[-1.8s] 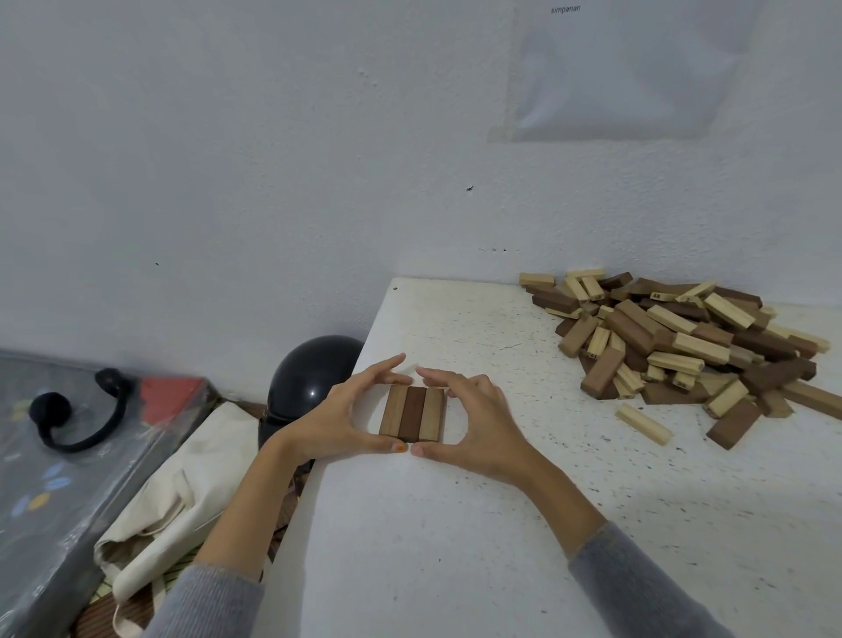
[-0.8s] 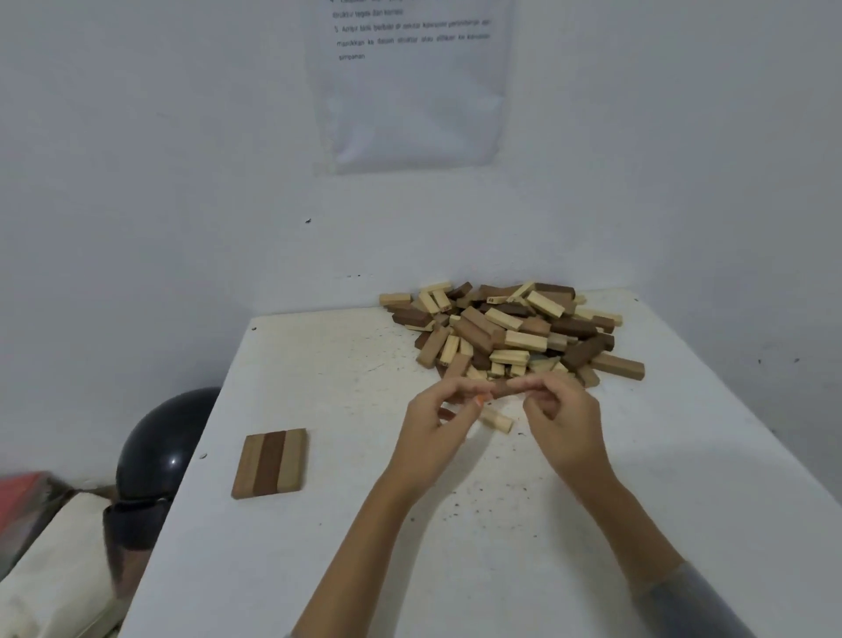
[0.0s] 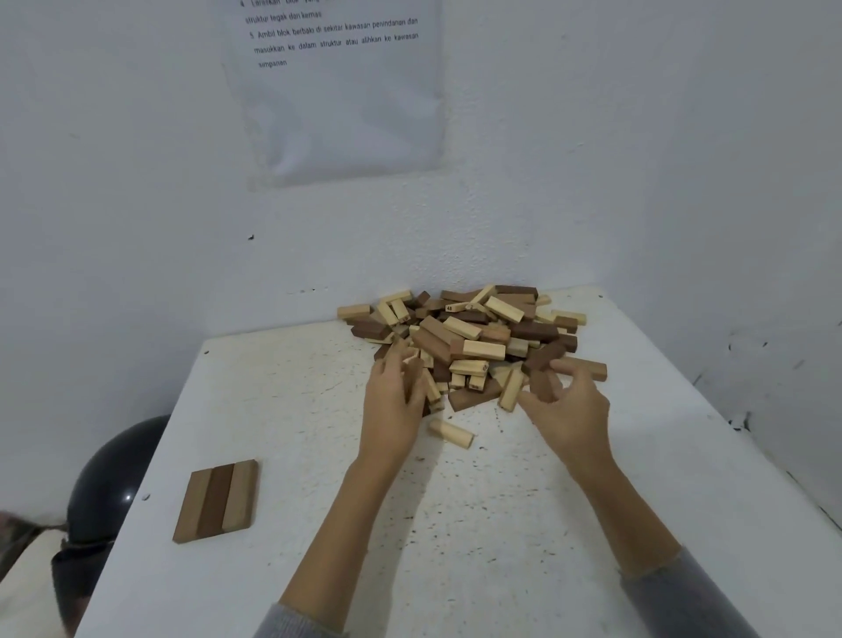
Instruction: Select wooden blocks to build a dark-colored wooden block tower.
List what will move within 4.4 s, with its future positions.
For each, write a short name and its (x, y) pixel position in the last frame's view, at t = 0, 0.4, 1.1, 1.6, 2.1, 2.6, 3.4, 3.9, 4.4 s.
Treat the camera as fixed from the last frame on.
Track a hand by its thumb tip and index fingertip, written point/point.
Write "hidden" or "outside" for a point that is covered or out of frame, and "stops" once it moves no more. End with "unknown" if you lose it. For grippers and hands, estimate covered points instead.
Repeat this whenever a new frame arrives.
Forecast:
brown wooden block: (412, 371) (419, 339) (409, 308) (389, 322) (374, 421) (372, 496) (380, 502) (403, 510) (400, 505)
brown wooden block: (542, 383) (537, 321) (459, 293) (463, 292) (439, 401) (423, 461) (429, 483) (393, 457) (395, 457)
brown wooden block: hidden hidden (445, 301) (420, 307) (403, 422) (394, 485) (404, 492) (388, 479) (378, 470)
left hand: (417, 373)/(412, 342) (422, 320)/(423, 305) (412, 292)/(412, 279) (384, 306)/(390, 284) (362, 403)/(374, 381) (360, 478)/(367, 452) (363, 489)/(367, 450) (401, 520)/(372, 452) (403, 513)/(356, 435)
right hand: (521, 391)/(550, 362) (510, 323)/(510, 312) (432, 305)/(436, 291) (427, 276)/(423, 277) (409, 383)/(399, 392) (390, 442)/(388, 453) (425, 471)/(427, 459) (415, 521)/(393, 461) (408, 518)/(412, 438)

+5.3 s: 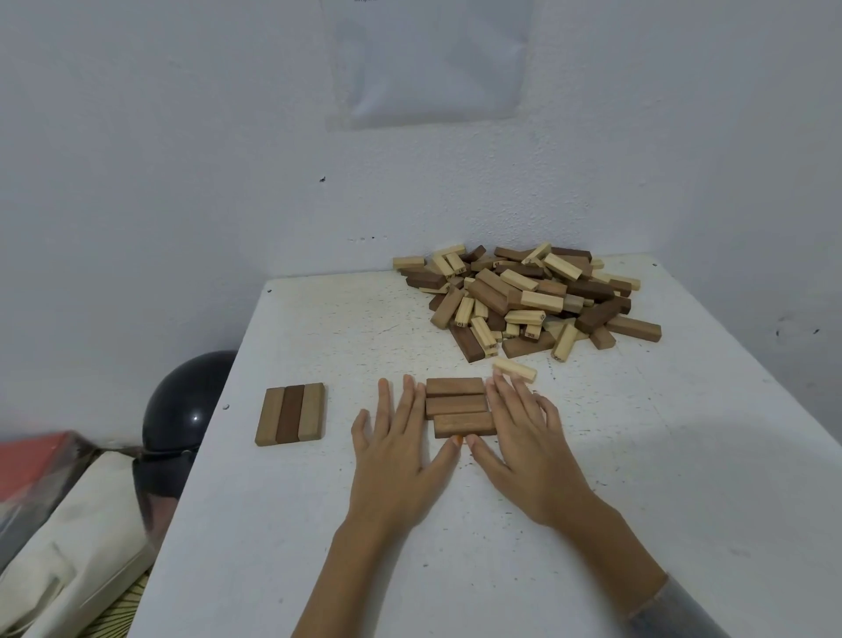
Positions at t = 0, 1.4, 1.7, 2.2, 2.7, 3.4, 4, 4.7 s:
brown wooden block: (464, 424) (460, 423) (459, 422) (460, 422) (453, 417) (314, 407) (282, 422) (285, 423)
brown wooden block: (455, 385) (454, 386) (455, 385) (456, 385) (448, 380) (314, 368) (283, 384) (285, 385)
brown wooden block: (455, 405) (457, 403) (457, 402) (457, 403) (451, 396) (314, 386) (284, 401) (284, 404)
left hand: (453, 435)/(416, 369) (441, 433)/(408, 371) (448, 437)/(449, 389) (447, 436)/(444, 407) (438, 431)/(426, 378) (298, 426)/(271, 364) (268, 442)/(245, 376) (251, 436)/(242, 368)
right hand: (472, 432)/(486, 369) (476, 425)/(490, 365) (471, 427)/(469, 391) (475, 432)/(466, 404) (468, 429)/(473, 370) (328, 425)/(347, 359) (296, 434)/(312, 374) (308, 430)/(332, 358)

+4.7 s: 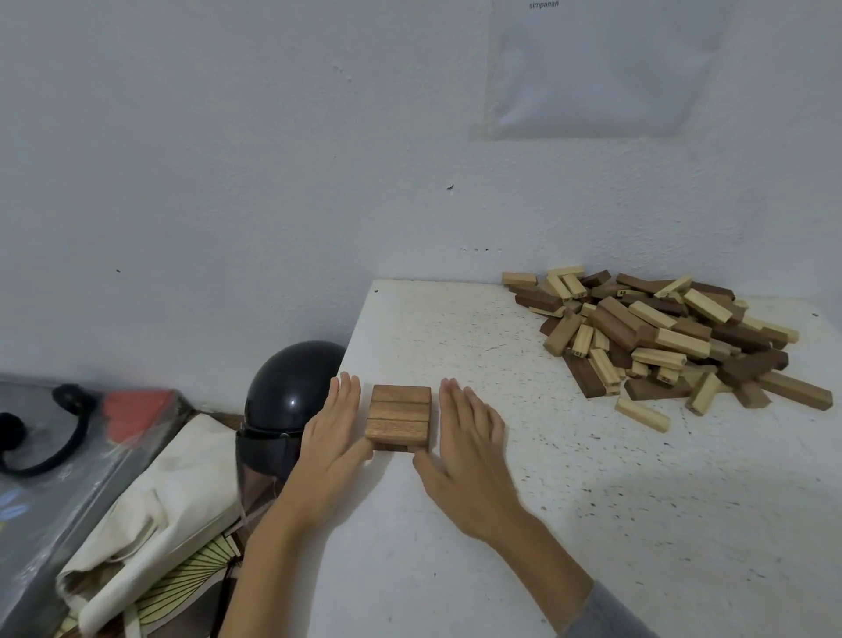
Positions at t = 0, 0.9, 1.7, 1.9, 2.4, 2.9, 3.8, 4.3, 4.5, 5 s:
dark brown wooden block: (584, 375) (584, 375) (584, 375) (584, 375) (584, 375) (580, 368) (606, 366) (601, 308) (603, 287) (601, 281)
light brown wooden block: hidden hidden hidden hidden hidden hidden hidden (664, 274) (664, 274) (639, 278)
brown wooden block: (658, 389) (658, 389) (658, 389) (658, 389) (658, 389) (656, 391) (699, 366) (724, 294) (716, 267) (660, 271)
pale wooden block: (642, 414) (642, 414) (642, 414) (642, 414) (642, 414) (642, 414) (659, 434) stops
left hand: (370, 441)/(359, 367) (380, 437)/(367, 378) (377, 429)/(355, 367) (411, 445)/(408, 387) (573, 415)/(589, 389) (603, 406)/(619, 382) (621, 364)/(637, 349) (616, 297)/(628, 276) (616, 275)/(624, 258) (614, 270)/(622, 251)
right hand: (426, 445)/(445, 371) (420, 443)/(443, 382) (424, 440)/(440, 375) (446, 434)/(440, 387) (624, 401)/(603, 387) (662, 402)/(631, 376) (688, 368)/(677, 349) (690, 295)/(698, 286) (674, 264)/(675, 258) (632, 275)/(635, 269)

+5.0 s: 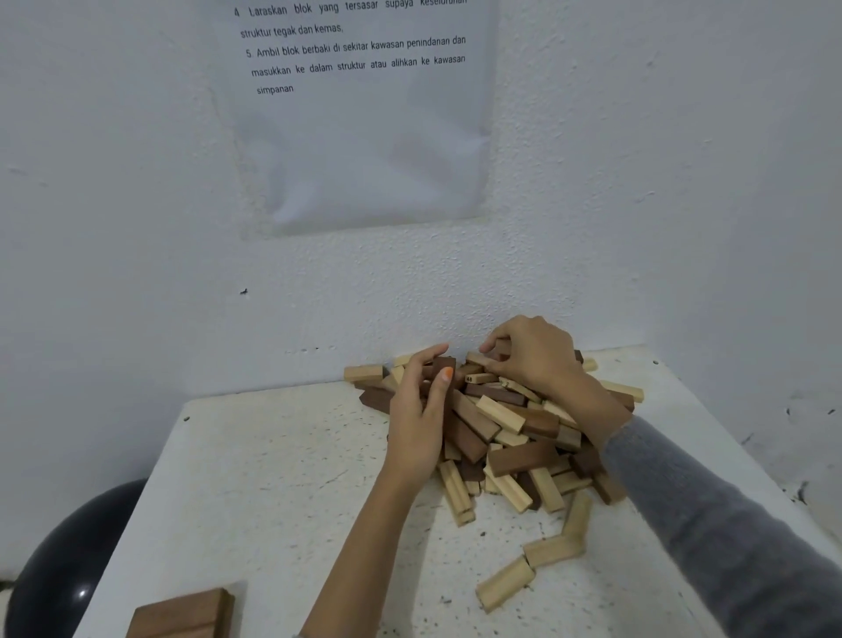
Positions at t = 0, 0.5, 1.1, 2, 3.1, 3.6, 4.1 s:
dark brown wooden block: (441, 376) (420, 380) (382, 582) outside stops
light brown wooden block: (484, 360) (452, 345) (415, 555) outside outside stops
brown wooden block: (505, 347) (497, 341) (467, 532) outside outside stops
left hand: (446, 369)/(451, 345) (418, 359)/(419, 327) (379, 536)/(391, 500) outside/(368, 601) outside/(359, 609) outside/(363, 614) outside/(364, 615)
right hand: (479, 356)/(482, 346) (459, 335)/(454, 308) (424, 510)/(412, 490) (436, 600)/(401, 587) outside/(401, 585) outside/(398, 588) outside/(403, 587)

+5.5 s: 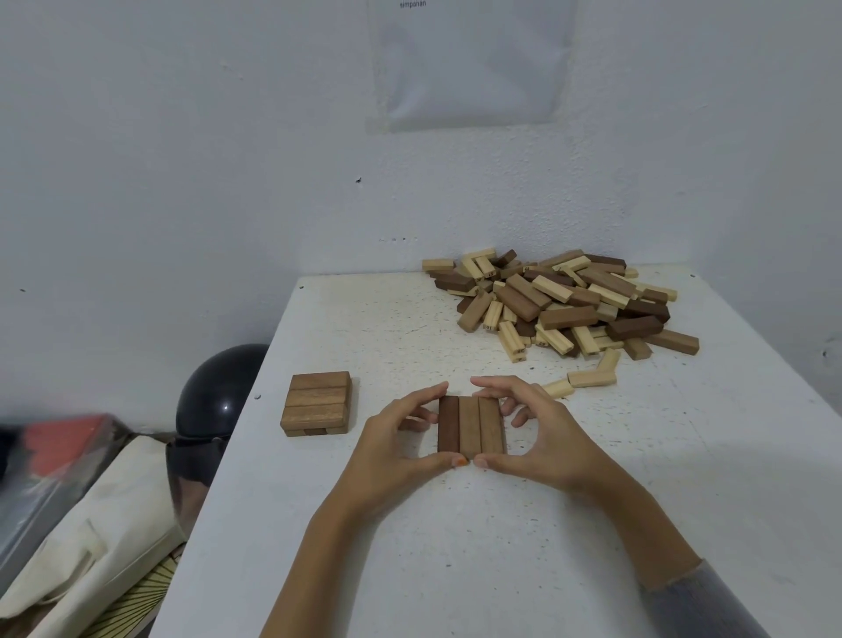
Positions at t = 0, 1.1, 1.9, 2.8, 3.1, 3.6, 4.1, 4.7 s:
dark brown wooden block: (449, 425) (298, 388) (300, 398) hidden hidden (305, 398) (304, 399) hidden
light brown wooden block: (470, 425) (313, 383) (315, 395) hidden hidden (320, 395) (320, 397) hidden
brown wooden block: (491, 426) (338, 383) (339, 394) hidden hidden (341, 394) (340, 394) hidden
left hand: (465, 461)/(447, 386) (295, 417)/(275, 352) (295, 423)/(280, 365) unknown
right hand: (471, 462)/(472, 379) (312, 413)/(309, 338) (309, 423)/(310, 350) unknown

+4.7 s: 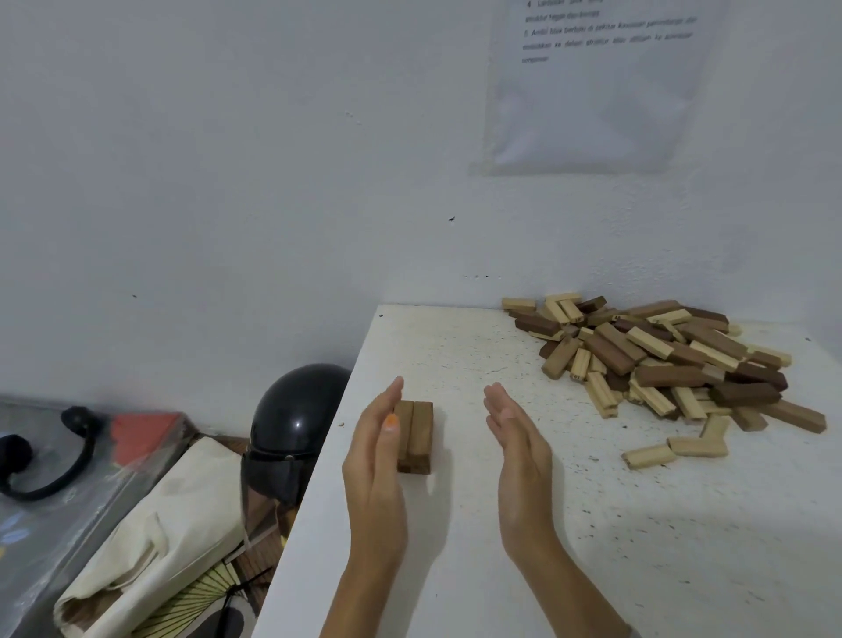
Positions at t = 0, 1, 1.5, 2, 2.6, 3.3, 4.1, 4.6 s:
reddish brown wooden block: (609, 354) (620, 361) (616, 373) (622, 314) (638, 292) (631, 292) (584, 435) (554, 481)
dark brown wooden block: (671, 376) (668, 377) (684, 376) (763, 317) (707, 314) (746, 288) (669, 439) (608, 459)
light brown wooden block: (654, 309) (654, 309) (654, 309) (654, 309) (659, 308) (686, 271) (628, 453) (580, 482)
left hand: (391, 421)/(402, 380) (606, 375)/(634, 342) (624, 378)/(621, 367) (623, 306)/(643, 295) (651, 283)/(657, 272) (642, 273)/(637, 261) (587, 407)/(593, 386) (553, 458)/(552, 430)
right hand: (502, 409)/(493, 379) (657, 391)/(646, 365) (682, 373)/(670, 344) (715, 312)/(720, 304) (679, 310)/(671, 297) (714, 271)/(709, 267) (633, 405)/(620, 413) (573, 434)/(576, 444)

